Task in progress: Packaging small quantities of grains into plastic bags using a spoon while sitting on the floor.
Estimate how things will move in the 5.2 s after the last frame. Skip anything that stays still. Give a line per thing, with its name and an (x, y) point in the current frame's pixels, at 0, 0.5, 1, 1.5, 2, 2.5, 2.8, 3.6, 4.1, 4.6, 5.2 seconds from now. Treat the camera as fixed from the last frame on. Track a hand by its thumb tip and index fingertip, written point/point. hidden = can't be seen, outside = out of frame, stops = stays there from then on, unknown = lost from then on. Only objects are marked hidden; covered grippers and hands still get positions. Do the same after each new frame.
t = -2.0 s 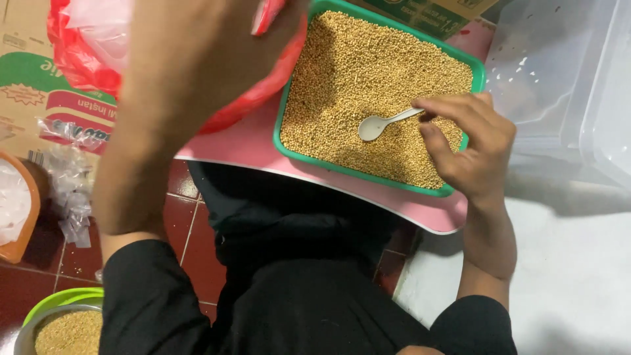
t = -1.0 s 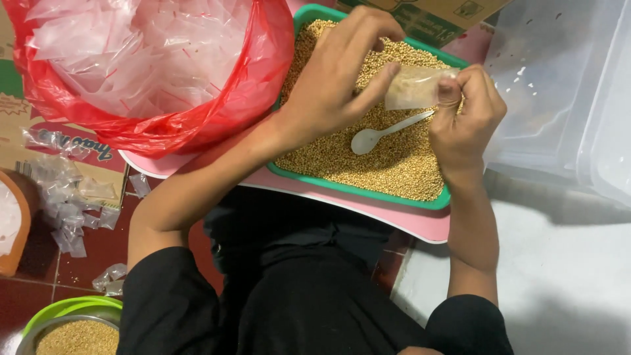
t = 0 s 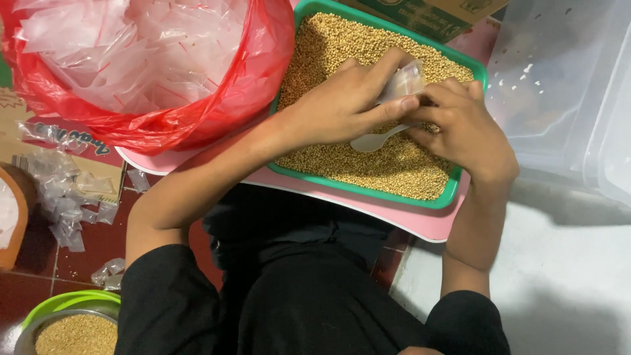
white plastic spoon: (386, 135) (389, 132) (391, 128) (430, 120) (426, 116) (517, 76) (432, 71) (443, 105) (431, 105) (434, 89) (438, 113)
small clear zip bag: (402, 83) (404, 86) (383, 80) (384, 116) (397, 114) (400, 82) (387, 37) (388, 69) (388, 98) (398, 94) (389, 52)
left hand: (411, 103)/(408, 70) (408, 110)/(422, 57) (382, 103)/(391, 66) (384, 138)/(365, 122) (400, 130)/(392, 117) (402, 95)/(419, 85) (401, 60)/(409, 29) (393, 85)/(398, 53) (391, 110)/(411, 66) (397, 100)/(425, 53) (392, 68)/(423, 31)
right hand: (408, 137)/(402, 116) (386, 125)/(382, 121) (396, 138)/(400, 120) (440, 130)/(448, 110) (456, 111)/(449, 98) (566, 89)/(560, 81) (454, 55)/(449, 63) (455, 119)/(471, 97) (442, 105)/(456, 93) (491, 78)/(473, 68) (466, 107)/(466, 95)

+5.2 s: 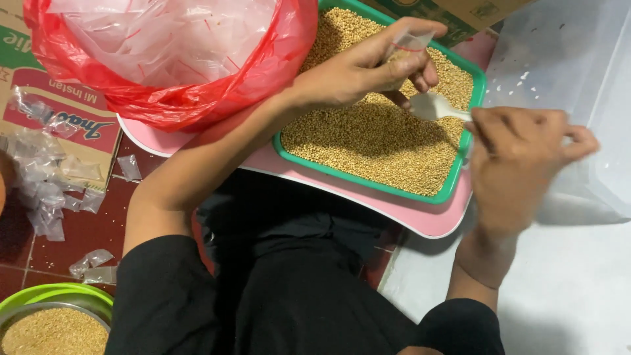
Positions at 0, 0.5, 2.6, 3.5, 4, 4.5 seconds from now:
white plastic spoon: (450, 111) (378, 130) stops
small clear zip bag: (410, 47) (426, 67) hidden hidden hidden hidden
left hand: (415, 62)/(443, 31) (415, 74)/(450, 43) (416, 92)/(411, 86) (180, 36)/outside unknown
right hand: (472, 109)/(474, 97) (421, 87)/(433, 70) (606, 130)/(610, 102) (392, 136)/(390, 129) (396, 140)/(390, 134) (397, 141)/(393, 130)

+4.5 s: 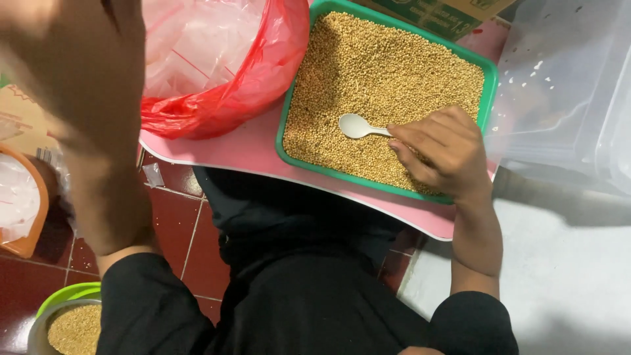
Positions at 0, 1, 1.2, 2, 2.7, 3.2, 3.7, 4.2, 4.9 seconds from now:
white plastic spoon: (376, 130) (383, 120) (383, 120) (426, 96) (379, 110) (442, 107) (439, 105) (433, 99) (475, 87)
small clear zip bag: hidden (417, 70) (415, 68) (399, 66) (394, 71) (393, 92) (390, 100) (393, 99) (396, 85)
left hand: outside (433, 85)/(434, 43) (424, 85)/(426, 49) (402, 87)/(417, 48) (388, 85)/(406, 58) (383, 102)/(392, 87) (389, 120)/(389, 103) (393, 121)/(392, 104) (397, 104)/(407, 84)
right hand: (393, 141)/(389, 131) (427, 50)/(432, 73) (452, 44)/(433, 68) (440, 102)/(443, 90) (386, 117)/(388, 108) (464, 120)/(464, 104) (461, 114)/(458, 97) (464, 103)/(458, 88) (509, 104)/(505, 84)

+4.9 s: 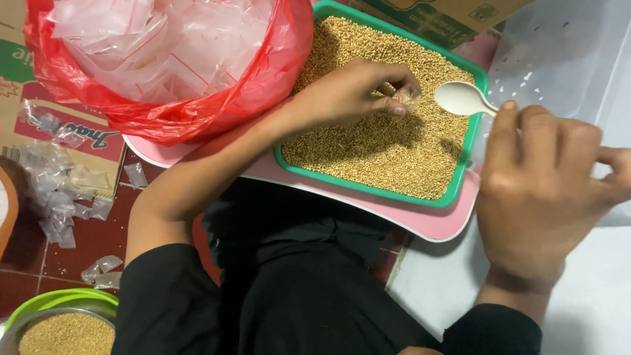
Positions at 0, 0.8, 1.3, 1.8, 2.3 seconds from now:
white plastic spoon: (487, 106) (399, 126) stops
small clear zip bag: (402, 97) (408, 92) (405, 99) (410, 93) (415, 102)
left hand: (403, 116)/(413, 97) (399, 110)/(424, 91) (411, 89)/(413, 76) (409, 90)/(411, 76) (410, 98)/(411, 88)
right hand: (517, 122)/(513, 102) (419, 101)/(421, 91) (423, 94)/(420, 89) (402, 103)/(420, 81) (426, 103)/(417, 97)

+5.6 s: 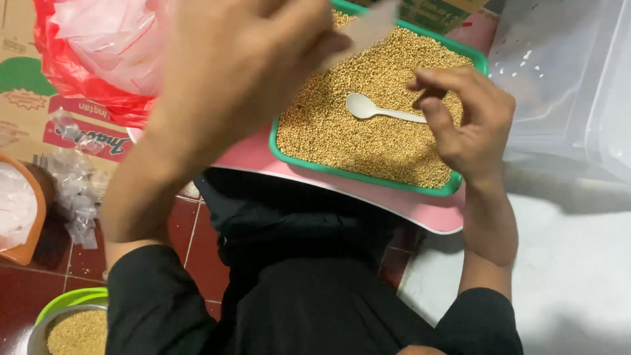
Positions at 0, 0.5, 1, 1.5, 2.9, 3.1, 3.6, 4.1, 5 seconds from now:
white plastic spoon: (385, 112) (385, 112) (385, 112) (408, 97) (449, 115) (437, 114) (428, 108) (420, 103) (395, 104)
small clear zip bag: (363, 33) (416, 79) (390, 81) (390, 89) (388, 108) (391, 111) (387, 111) (391, 108) (396, 82)
left hand: (337, 36)/(311, 32) (411, 68)/(419, 20) (388, 92)/(396, 53) (396, 105)/(404, 65) (381, 121)/(390, 94) (387, 128)/(392, 99) (386, 129)/(389, 101) (383, 127)/(392, 97) (395, 84)/(415, 36)
right hand: (419, 96)/(419, 73) (430, 76)/(423, 88) (404, 124)/(407, 109) (413, 111)/(415, 100) (461, 125)/(460, 114) (448, 127)/(444, 110) (455, 110)/(443, 99) (458, 102)/(449, 106) (401, 93)/(407, 77)

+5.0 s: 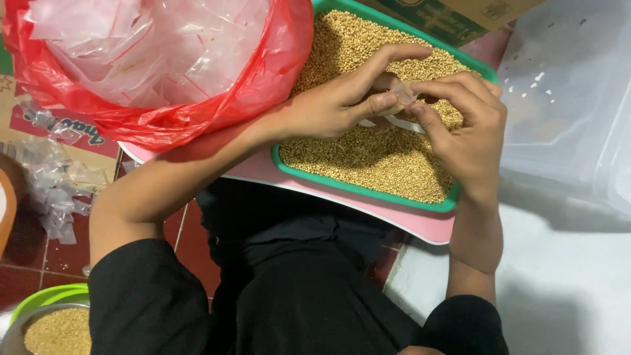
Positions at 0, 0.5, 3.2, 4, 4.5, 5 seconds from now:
small clear zip bag: (399, 96) (384, 109) hidden hidden hidden hidden
small clear zip bag: hidden hidden (358, 72) (396, 100) (402, 89) (398, 96)
left hand: (399, 100)/(422, 49) (393, 116)/(403, 93) (348, 85)/(354, 69) (407, 107)/(399, 82) (403, 98)/(402, 70) (401, 103)/(401, 79)
right hand: (404, 106)/(411, 90) (398, 105)/(406, 109) (443, 148)/(446, 134) (407, 89)/(416, 103) (412, 104)/(405, 96) (389, 123)/(391, 107)

